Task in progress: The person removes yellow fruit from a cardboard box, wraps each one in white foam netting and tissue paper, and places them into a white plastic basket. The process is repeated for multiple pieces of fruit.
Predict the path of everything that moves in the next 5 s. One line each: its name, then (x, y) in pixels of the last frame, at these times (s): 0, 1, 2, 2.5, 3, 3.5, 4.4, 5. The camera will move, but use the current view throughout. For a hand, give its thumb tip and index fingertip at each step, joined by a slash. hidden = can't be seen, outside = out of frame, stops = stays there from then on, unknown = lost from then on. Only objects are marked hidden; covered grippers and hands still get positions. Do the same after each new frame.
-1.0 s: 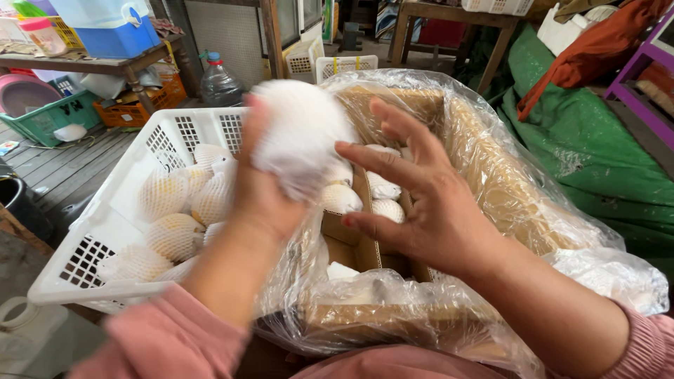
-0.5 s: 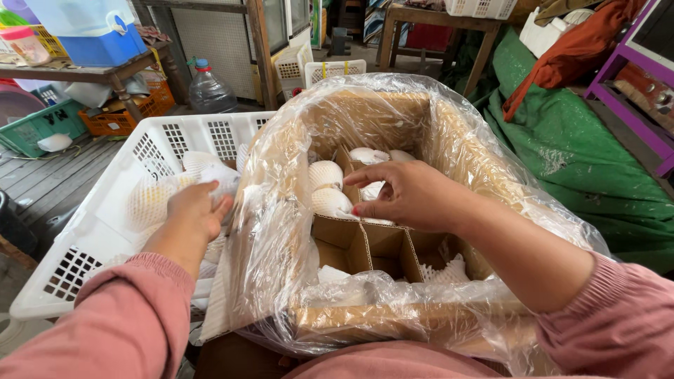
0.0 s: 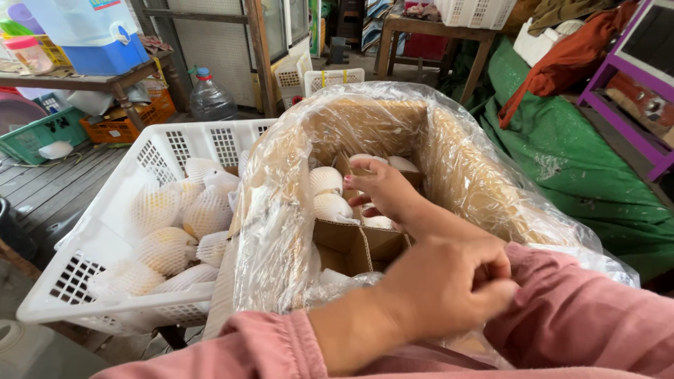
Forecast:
left hand: (514, 285)/(495, 278) outside outside outside outside (353, 173)/(360, 186) (308, 142)/(317, 153) (244, 129)/(250, 127)
right hand: (348, 182)/(353, 166) (401, 231)/(398, 210) (488, 150)/(494, 143) (511, 118)/(489, 120) (466, 121)/(468, 117) (334, 244)/(326, 233) outside outside

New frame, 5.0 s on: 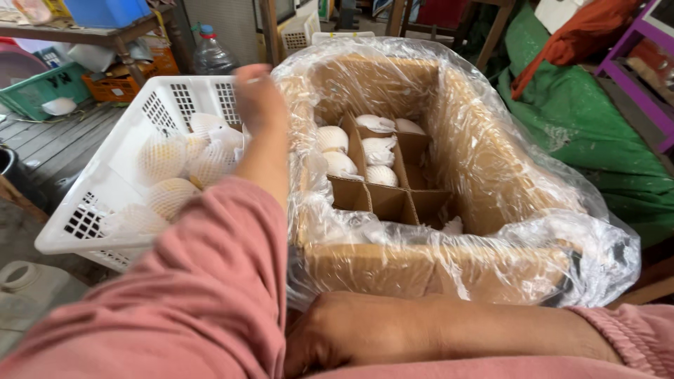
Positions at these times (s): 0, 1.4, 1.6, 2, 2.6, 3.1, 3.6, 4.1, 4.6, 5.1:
yellow fruit in white tissue paper: (346, 210) (346, 210) (346, 210) hidden hidden hidden (409, 95) (435, 82) (416, 102) (411, 114)
white foam net sleeve: hidden hidden hidden hidden hidden hidden (397, 94) (423, 112) (410, 121) (393, 124)
left hand: (256, 55)/(261, 55) (348, 187)/(345, 196) (353, 203)/(348, 209) (366, 236)/(357, 239) (371, 239)/(356, 238) (382, 230)/(363, 227) (377, 64)/(391, 112) (423, 89)/(402, 65) (413, 108)/(383, 102) (366, 102)/(379, 106)
right hand: outside (387, 164)/(390, 155) (381, 176)/(387, 159) (364, 177)/(364, 159) (370, 176)/(365, 169) (369, 136)/(362, 130) (418, 98)/(420, 79) (446, 78)/(415, 85) (444, 83)/(416, 97) (415, 107)/(406, 105)

